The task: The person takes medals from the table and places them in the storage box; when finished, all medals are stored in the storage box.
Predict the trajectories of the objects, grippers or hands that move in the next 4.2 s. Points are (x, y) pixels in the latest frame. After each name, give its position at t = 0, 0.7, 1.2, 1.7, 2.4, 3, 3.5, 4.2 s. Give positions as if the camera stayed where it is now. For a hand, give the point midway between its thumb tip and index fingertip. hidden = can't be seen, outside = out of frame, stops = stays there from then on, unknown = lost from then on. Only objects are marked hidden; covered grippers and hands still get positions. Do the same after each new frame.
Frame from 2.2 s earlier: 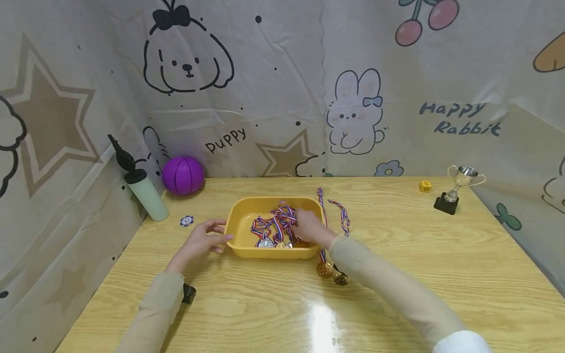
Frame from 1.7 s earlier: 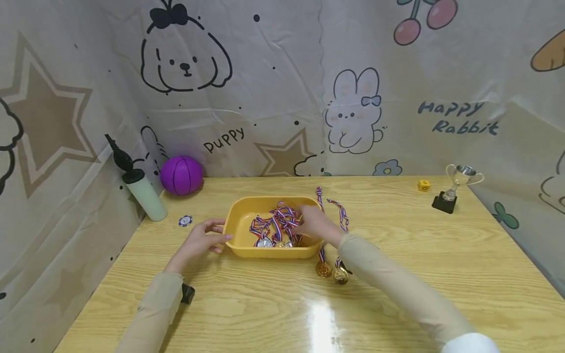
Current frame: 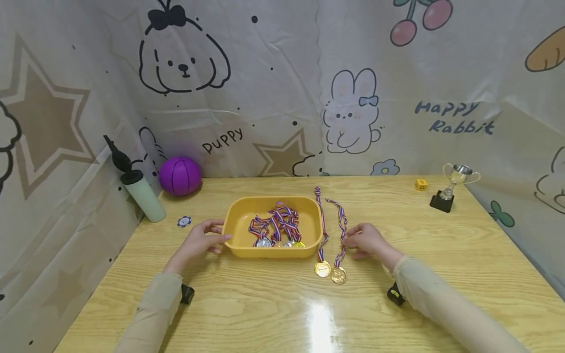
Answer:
bronze-gold medal with striped ribbon: (342, 251) (341, 251) (347, 249) (348, 247) (346, 222) (305, 208) (296, 225) (295, 227)
right hand: (343, 238) (337, 243) (343, 234) (344, 232) (342, 205) (304, 186) (294, 204) (291, 215)

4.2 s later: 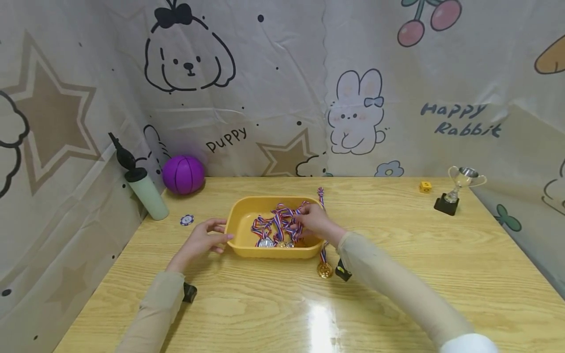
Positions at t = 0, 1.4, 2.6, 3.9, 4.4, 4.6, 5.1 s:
gold medal with striped ribbon: (324, 251) (324, 251) (325, 247) (341, 240) (345, 236) (346, 232) (332, 203)
right hand: (294, 215) (333, 232) (323, 237) (335, 226) (340, 222) (340, 216) (327, 182)

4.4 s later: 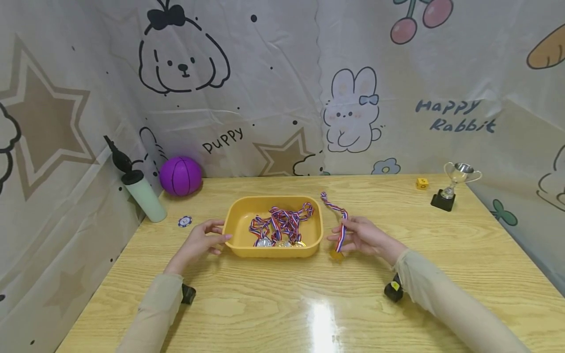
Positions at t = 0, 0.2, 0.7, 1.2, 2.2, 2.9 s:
gold medal with striped ribbon: (342, 234) (342, 230) (327, 202) (287, 198) (253, 218) (259, 226)
right hand: (337, 220) (337, 214) (323, 181) (285, 173) (251, 200) (262, 213)

